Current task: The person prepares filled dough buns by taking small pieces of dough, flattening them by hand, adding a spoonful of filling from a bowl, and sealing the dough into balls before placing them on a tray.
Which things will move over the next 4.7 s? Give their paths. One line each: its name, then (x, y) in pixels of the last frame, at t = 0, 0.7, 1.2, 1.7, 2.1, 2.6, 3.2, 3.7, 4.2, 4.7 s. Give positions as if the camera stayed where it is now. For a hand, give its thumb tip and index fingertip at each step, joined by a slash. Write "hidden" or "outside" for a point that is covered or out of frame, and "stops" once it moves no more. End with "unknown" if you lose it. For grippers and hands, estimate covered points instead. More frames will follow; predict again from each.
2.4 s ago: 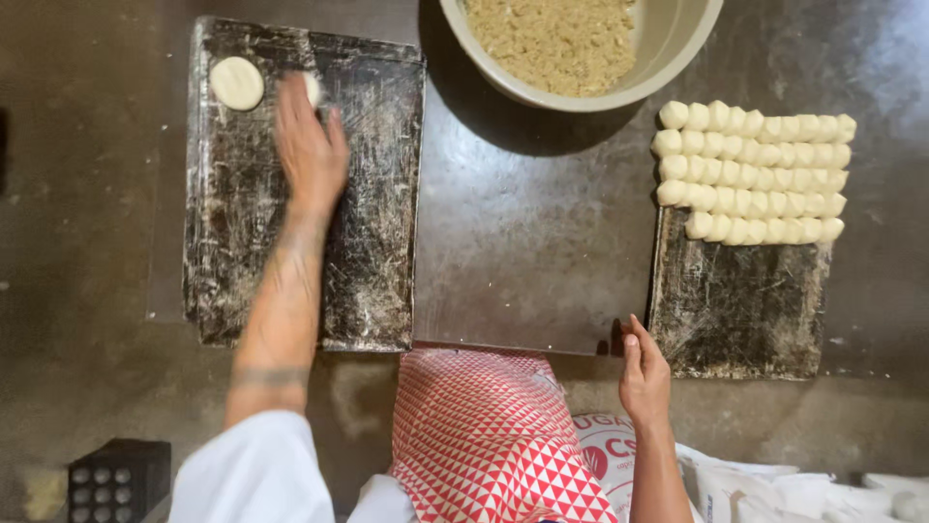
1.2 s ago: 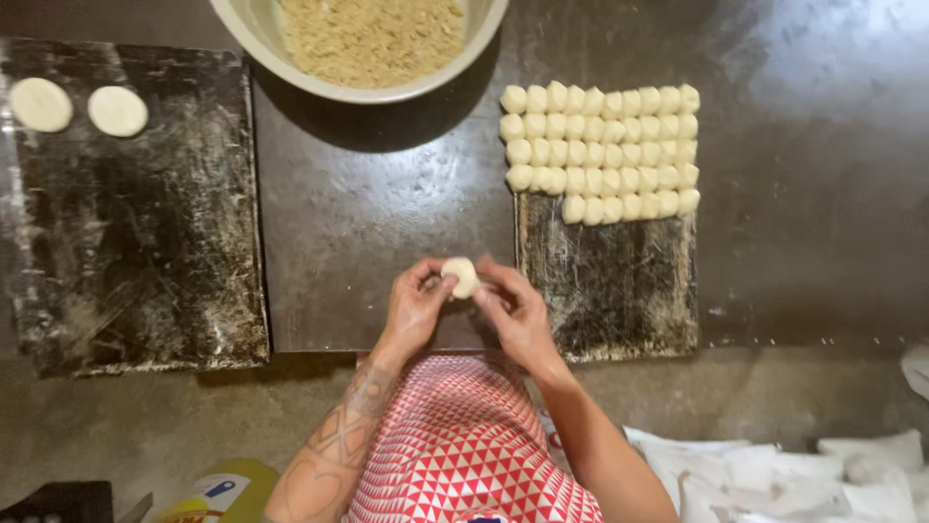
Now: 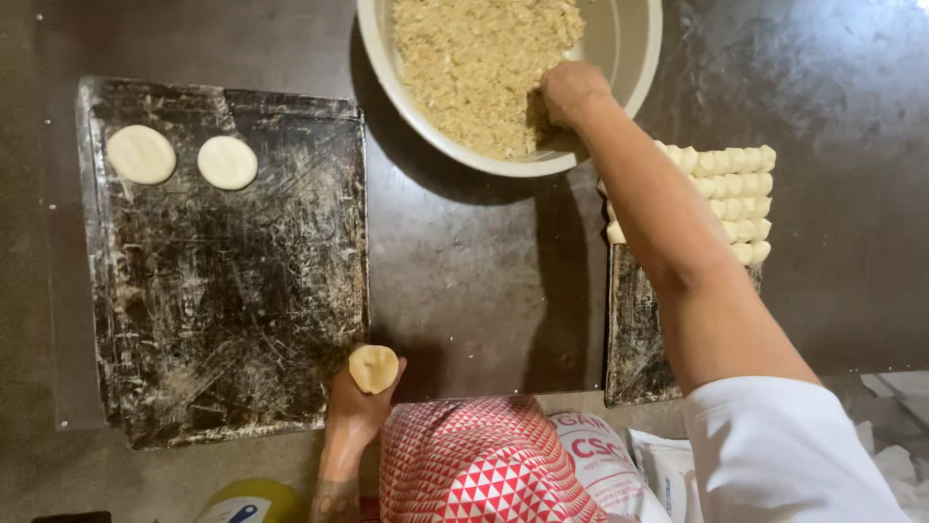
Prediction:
white dough piece: (373, 368) (479, 232) (516, 176) (462, 187) (454, 264) (485, 336) (535, 336) (531, 348) (527, 362) (297, 130)
left hand: (403, 365)/(389, 361) (508, 248)/(477, 215) (543, 194)/(530, 161) (498, 198)/(486, 177) (479, 279)/(480, 230) (495, 318)/(494, 324) (523, 330)/(525, 327) (469, 363)/(470, 344) (526, 371)/(525, 344) (325, 154)/(292, 117)
right hand: (560, 110)/(561, 102) (563, 119)/(554, 123) (535, 196)/(531, 178) (559, 122)/(551, 108) (490, 273)/(499, 254) (517, 374)/(520, 341) (543, 344)/(538, 331) (502, 297)/(519, 254) (561, 305)/(559, 286) (452, 347)/(446, 328)

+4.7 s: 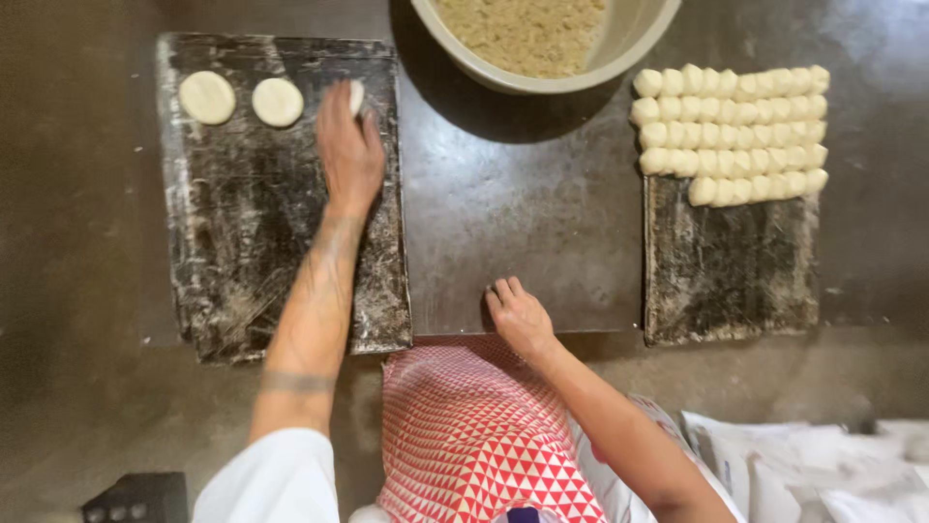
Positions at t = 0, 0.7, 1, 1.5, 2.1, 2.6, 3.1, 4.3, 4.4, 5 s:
white dough piece: (703, 192) (703, 192) (705, 186) (640, 269) (600, 223) (444, 307) (443, 273) (581, 92) (555, 92) (547, 209)
left hand: (377, 119)/(349, 86) (400, 122)/(358, 73) (405, 165)/(411, 152) (618, 270)/(616, 259) (590, 230)/(581, 227) (468, 305)/(448, 294) (467, 278)/(456, 270) (588, 112)/(598, 76) (580, 115)/(574, 81) (548, 217)/(558, 198)
right hand: (496, 306)/(490, 289) (555, 172)/(564, 141) (683, 203)/(698, 183) (654, 280)/(650, 262) (603, 274)/(594, 226) (613, 4)/outside (647, 7)/(650, 2) (592, 102)/(586, 93) (602, 88)/(593, 77) (552, 215)/(559, 208)

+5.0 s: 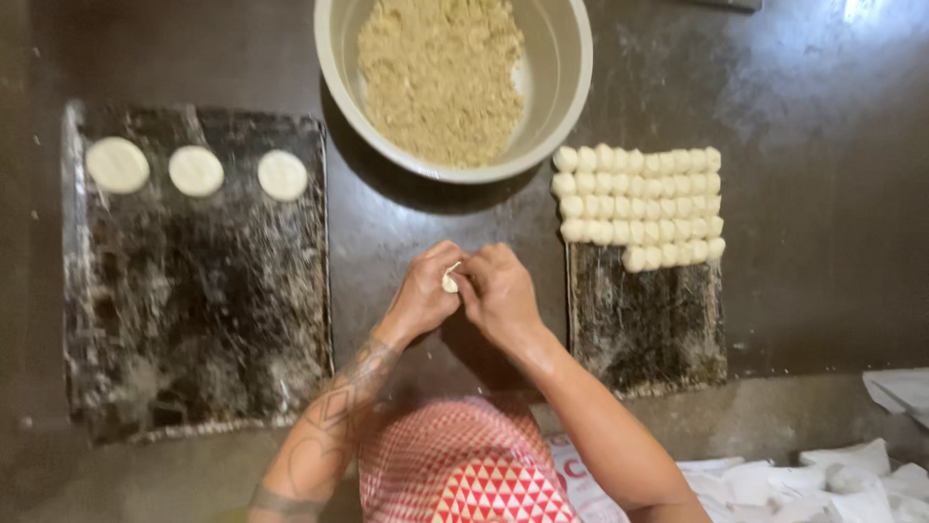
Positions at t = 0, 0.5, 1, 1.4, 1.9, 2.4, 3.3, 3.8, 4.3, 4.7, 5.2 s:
white dough piece: (451, 278) (498, 358) (504, 346) (499, 356) (492, 370) (93, 181) (101, 223) stops
white dough piece: (634, 259) (634, 259) (634, 259) (634, 259) (634, 259) (634, 259) (616, 231) (523, 330) (517, 320) (439, 270) (336, 360)
left hand: (460, 281)/(468, 263) (507, 352)/(493, 319) (494, 351)/(496, 349) (458, 377)/(458, 352) (484, 371)/(482, 354) (153, 200)/(91, 168) (251, 252)/(253, 242) (514, 324)/(519, 310) (505, 321)/(506, 314) (454, 290)/(446, 285) (366, 362)/(341, 345)
right hand: (460, 281)/(466, 275) (507, 364)/(501, 343) (517, 354)/(508, 342) (477, 318)/(487, 276) (537, 360)/(534, 333) (501, 381)/(509, 355) (599, 264)/(610, 238) (548, 340)/(544, 333) (525, 331)/(526, 302) (459, 320)/(443, 275) (509, 116)/(504, 105)

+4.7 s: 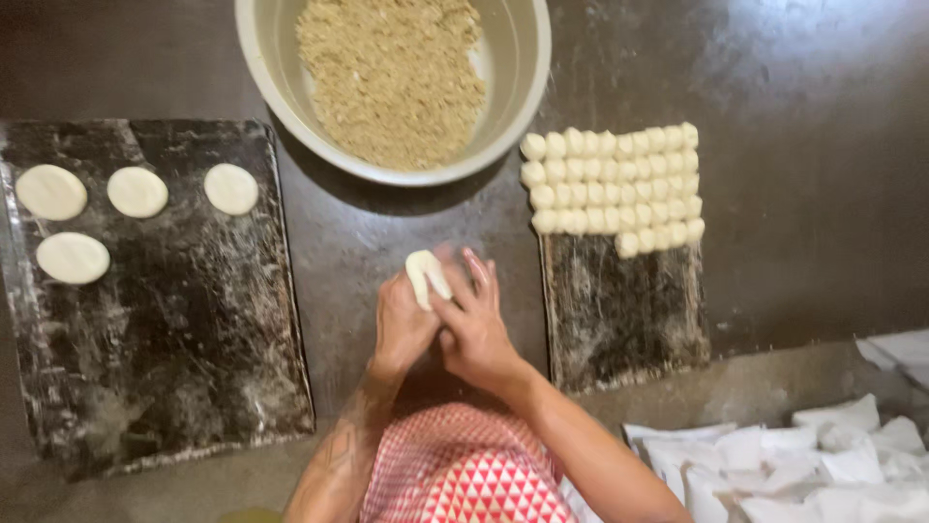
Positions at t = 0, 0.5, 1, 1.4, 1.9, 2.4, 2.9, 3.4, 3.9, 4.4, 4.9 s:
white dough piece: (427, 278) (334, 374) (320, 359) (416, 209) (434, 209) (384, 226) (405, 314) (470, 376) (494, 356) (462, 367) (428, 379)
left hand: (445, 293)/(437, 288) (367, 372)/(340, 357) (359, 355)/(337, 340) (454, 229)/(430, 181) (452, 215)/(448, 182) (420, 227)/(393, 204) (425, 303)/(425, 310) (458, 352)/(462, 330) (481, 351)/(482, 348) (467, 372)/(469, 352) (427, 381)/(429, 354)
right hand: (451, 325)/(430, 285) (485, 106)/(479, 94) (492, 100)/(494, 104) (455, 182)/(455, 160) (433, 215)/(429, 207) (439, 226)/(446, 186) (467, 180)/(464, 169) (481, 390)/(468, 353) (497, 363)/(489, 352) (464, 334)/(463, 295) (559, 357)/(557, 338)

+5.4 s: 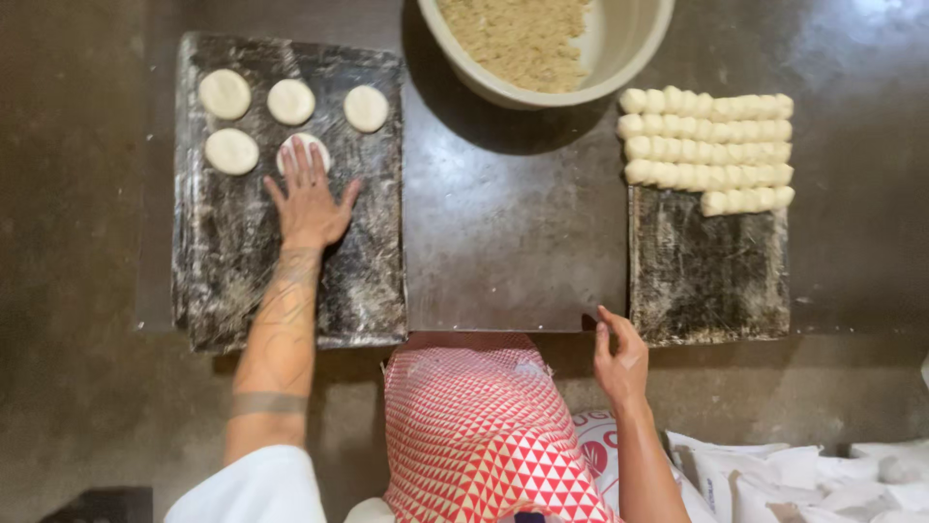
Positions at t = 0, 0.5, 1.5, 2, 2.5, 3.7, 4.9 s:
white dough piece: (303, 155) (278, 154) stops
white dough piece: (713, 203) (680, 195) (614, 236) (447, 246) (424, 285) (550, 98) (553, 290)
left hand: (355, 181)/(307, 144) (437, 269)/(446, 262) (572, 239)/(568, 227) (477, 248)/(451, 234) (449, 285)/(432, 280) (579, 116)/(571, 79) (561, 282)/(553, 255)
right hand: (601, 324)/(601, 310) (666, 223)/(677, 202) (619, 258)/(613, 228) (566, 114)/(565, 102) (569, 103)/(573, 95) (568, 98)/(567, 85) (563, 304)/(559, 277)

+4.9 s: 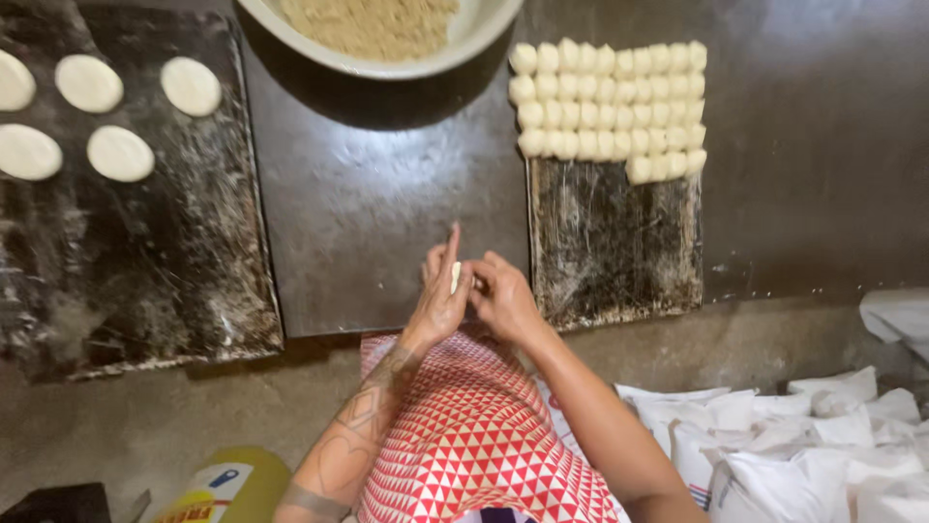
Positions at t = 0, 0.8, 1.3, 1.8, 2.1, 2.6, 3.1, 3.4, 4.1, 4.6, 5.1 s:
white dough piece: (457, 276) (468, 273) (477, 282) (232, 172) (175, 129) stops
white dough piece: (639, 170) (639, 170) (639, 170) (639, 170) (639, 170) (639, 170) (639, 170) (652, 141) (501, 221) (283, 185) (249, 291)
left hand: (464, 268)/(460, 238) (441, 298)/(443, 273) (478, 281)/(468, 257) (259, 186)/(246, 162) (266, 162)/(211, 109) (179, 59)/(158, 13) (248, 125)/(252, 106) (452, 238)/(455, 222) (453, 228)/(452, 217) (351, 213)/(324, 195) (312, 301)/(298, 293)
right hand: (466, 292)/(463, 262) (465, 212)/(469, 176) (504, 234)/(511, 197) (529, 304)/(537, 279) (504, 305)/(515, 279) (502, 330)/(515, 309) (592, 195)/(607, 171) (622, 152)/(621, 150) (504, 238)/(495, 211) (419, 52)/(408, 26) outside

